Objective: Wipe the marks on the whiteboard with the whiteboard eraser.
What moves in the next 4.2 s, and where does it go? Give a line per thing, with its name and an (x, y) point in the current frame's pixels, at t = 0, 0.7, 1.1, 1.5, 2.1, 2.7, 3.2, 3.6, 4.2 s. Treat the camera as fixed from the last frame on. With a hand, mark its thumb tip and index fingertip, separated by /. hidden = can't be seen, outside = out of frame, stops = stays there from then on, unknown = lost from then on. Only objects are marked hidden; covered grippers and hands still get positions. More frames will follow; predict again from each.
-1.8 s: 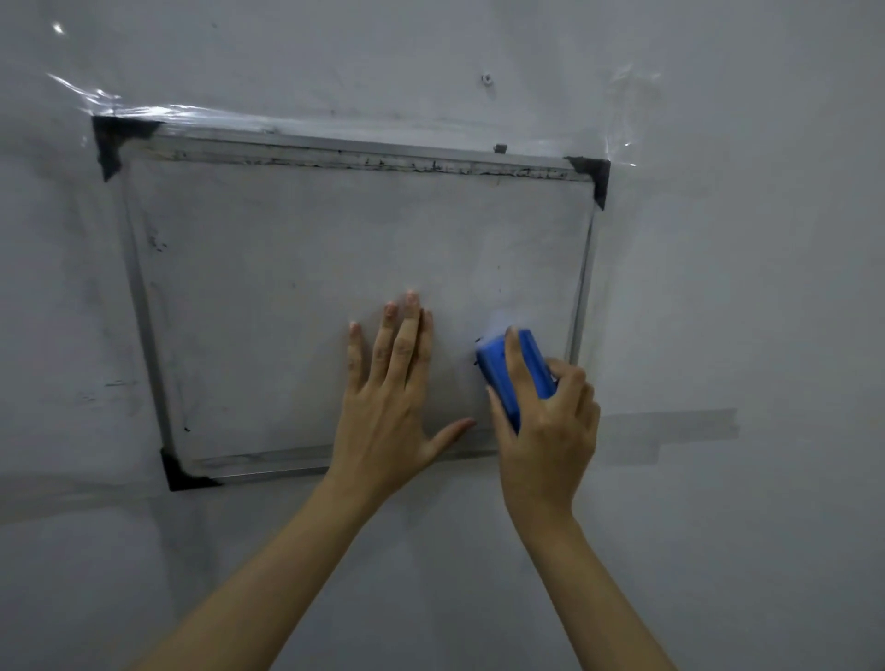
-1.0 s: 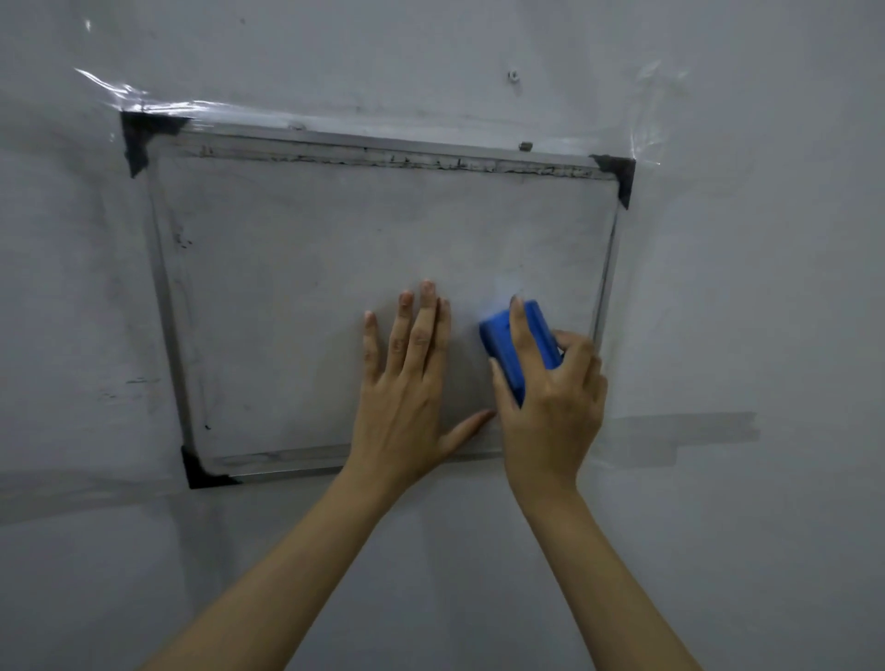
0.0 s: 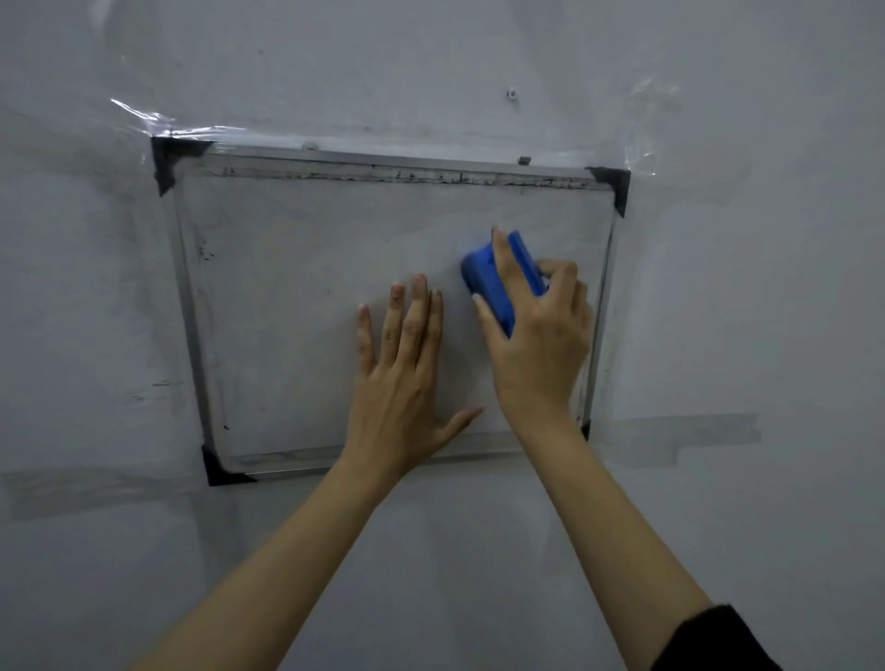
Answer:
blue whiteboard eraser with black felt: (503, 281) (521, 277) (541, 237) (559, 339) (496, 413) (434, 369) (462, 347) (475, 377) (493, 372)
left hand: (483, 396)/(424, 290) (503, 374)/(441, 259) (496, 379)/(437, 264) (501, 387)/(452, 289) (480, 366)/(496, 367) (467, 393)/(438, 353) (467, 364)/(485, 344) (478, 386)/(498, 367) (496, 383)/(517, 337)
right hand: (481, 294)/(510, 232) (496, 290)/(524, 232) (511, 249)/(550, 188) (572, 309)/(580, 280) (504, 379)/(457, 388) (563, 386)/(591, 338) (551, 398)/(584, 345) (557, 403)/(583, 347) (593, 419)/(609, 342)

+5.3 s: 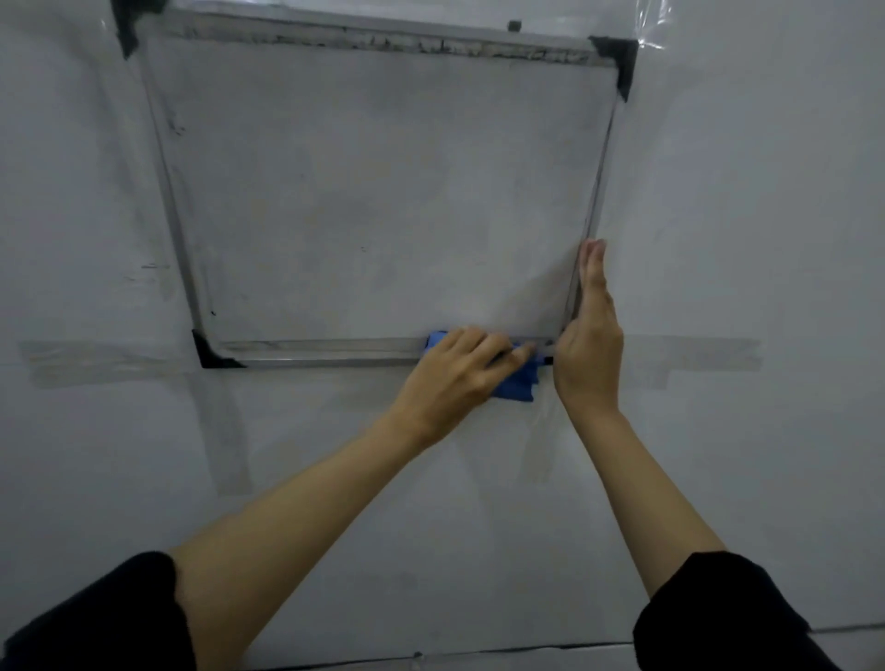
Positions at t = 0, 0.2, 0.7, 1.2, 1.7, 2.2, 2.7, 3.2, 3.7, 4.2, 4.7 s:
blue whiteboard eraser with black felt: (484, 365) (462, 242) (456, 215) (466, 280) (400, 179) (391, 191) (383, 174) (310, 105) (259, 63) (245, 124) (250, 233)
left hand: (481, 362)/(518, 343) (469, 248)/(479, 198) (485, 240)/(437, 179) (466, 248)/(465, 235) (275, 180)/(233, 105) (248, 183)/(188, 86) (224, 181)/(164, 76) (217, 192)/(162, 99) (214, 218)/(164, 122) (208, 234)/(163, 127) (174, 241)/(160, 127)
right hand: (586, 318)/(605, 246) (585, 325)/(604, 247) (572, 309)/(597, 248) (490, 258)/(424, 267) (380, 188)/(418, 123) (376, 218)/(397, 139) (366, 204)/(389, 127) (307, 140)/(309, 49) (260, 110)/(257, 0) (248, 166)/(237, 70) (264, 264)/(239, 188)

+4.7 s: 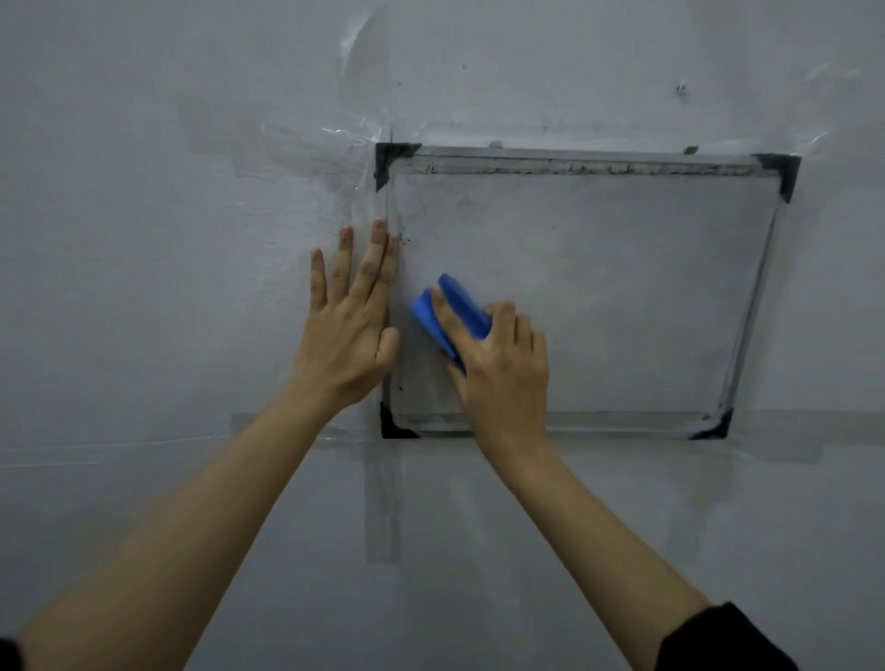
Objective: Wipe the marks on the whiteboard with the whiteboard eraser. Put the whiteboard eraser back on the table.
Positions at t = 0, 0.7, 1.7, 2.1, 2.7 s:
blue whiteboard eraser with black felt: (454, 322) (466, 380) (333, 642) outside outside
left hand: (388, 330)/(388, 238) (393, 334)/(391, 236) (306, 584)/(284, 604) outside outside
right hand: (458, 348)/(453, 286) (454, 399)/(463, 335) (376, 637)/(387, 641) outside outside

